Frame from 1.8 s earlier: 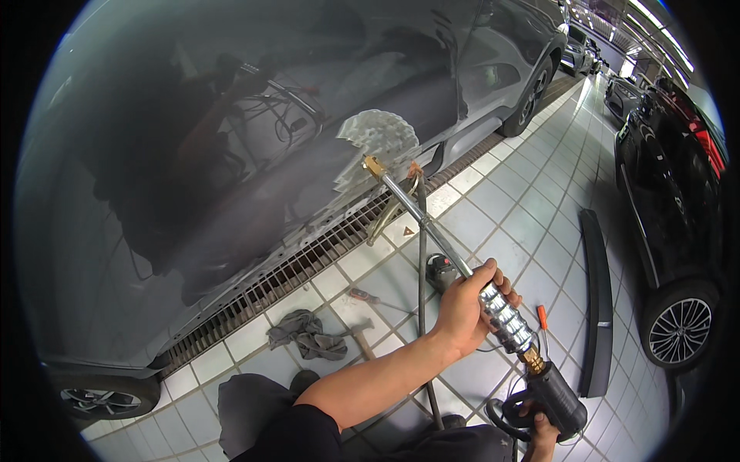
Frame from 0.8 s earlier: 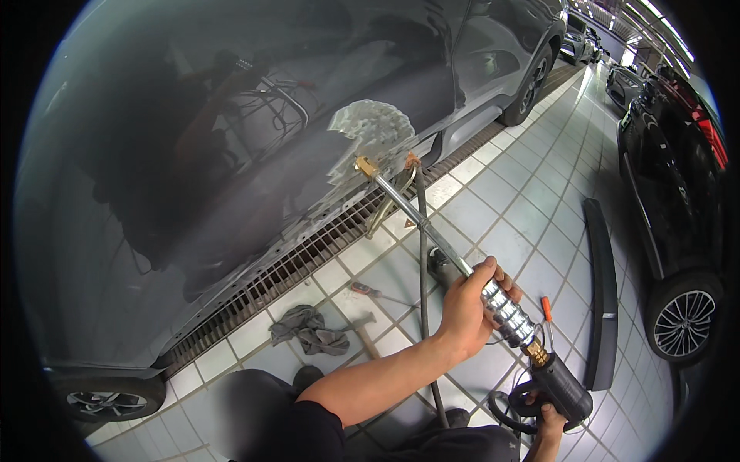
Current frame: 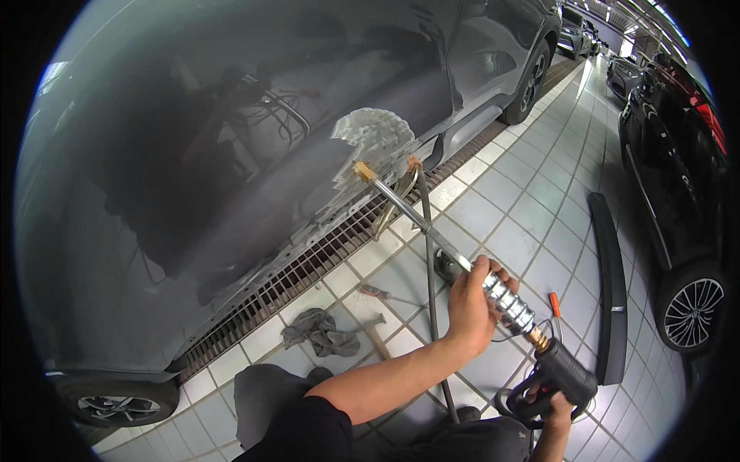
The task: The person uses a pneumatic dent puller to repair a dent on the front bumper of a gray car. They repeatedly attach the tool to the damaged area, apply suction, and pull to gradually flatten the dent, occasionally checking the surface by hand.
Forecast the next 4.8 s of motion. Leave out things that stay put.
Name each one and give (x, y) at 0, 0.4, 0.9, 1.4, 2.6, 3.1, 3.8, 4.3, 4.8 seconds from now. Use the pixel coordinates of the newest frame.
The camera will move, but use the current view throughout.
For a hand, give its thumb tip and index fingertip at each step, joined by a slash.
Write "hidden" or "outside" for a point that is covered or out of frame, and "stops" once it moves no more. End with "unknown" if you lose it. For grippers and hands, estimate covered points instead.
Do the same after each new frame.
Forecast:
slide hammer dent puller: (490, 284) (487, 290) (488, 289) (493, 283) (519, 312) (497, 280) (500, 272) stops
left hand: (486, 259)/(494, 270) (492, 264)/(495, 278) (470, 240)/(475, 257) (494, 258)/(498, 268) (530, 286)/(531, 300) (496, 245)/(500, 262) (503, 252)/(508, 258) stops
right hand: (559, 393)/(545, 376) (544, 405)/(547, 378) (543, 404)/(547, 379) (552, 392)/(547, 370) (564, 415)/(564, 394) (547, 396)/(550, 372) (576, 373)/(554, 378) (554, 393)/(552, 372) (560, 391)/(543, 373)

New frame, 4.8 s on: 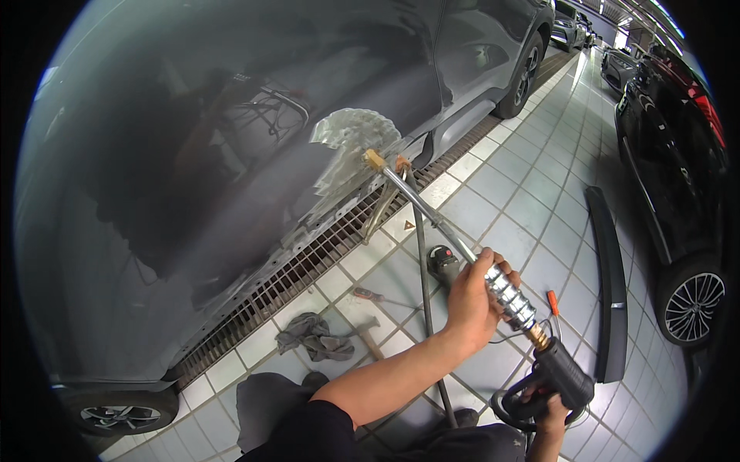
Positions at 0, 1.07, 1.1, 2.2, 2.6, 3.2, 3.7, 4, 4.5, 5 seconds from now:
slide hammer dent puller: (493, 276) (479, 281) (478, 280) (475, 288) (474, 296) (470, 295) (481, 295) (476, 285) (477, 274) (478, 272)
left hand: (490, 255)/(498, 263) (477, 263)/(484, 272) (479, 263)/(485, 271) (473, 272)/(482, 278) (479, 277)/(484, 285) (470, 269)/(477, 279) (489, 275)/(494, 282) (479, 257)/(485, 267) (478, 262)/(487, 268) (481, 252)/(491, 262)
right hand: (557, 398)/(539, 377) (553, 389)/(537, 383) (557, 383)/(538, 384) (554, 389)/(536, 380) (541, 404)/(536, 381) (542, 400)/(531, 378) (538, 403)/(530, 386) (535, 402)/(533, 379) (556, 380)/(530, 380) (542, 395)/(538, 370)

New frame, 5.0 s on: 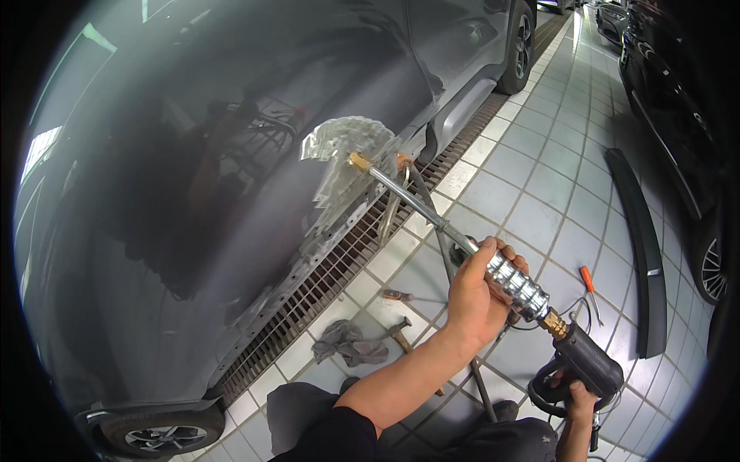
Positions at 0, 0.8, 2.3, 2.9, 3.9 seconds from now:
slide hammer dent puller: (491, 261) (503, 268) (500, 260) (512, 277) (505, 265)
left hand: (488, 240)/(500, 250) (499, 248)/(509, 257) (466, 220)/(481, 228) (516, 256)/(520, 266) (498, 248)/(505, 251)
right hand: (573, 384)/(570, 356) (574, 387)/(566, 365) (573, 383)/(565, 362) (579, 392)/(573, 373) (587, 369)/(566, 368)

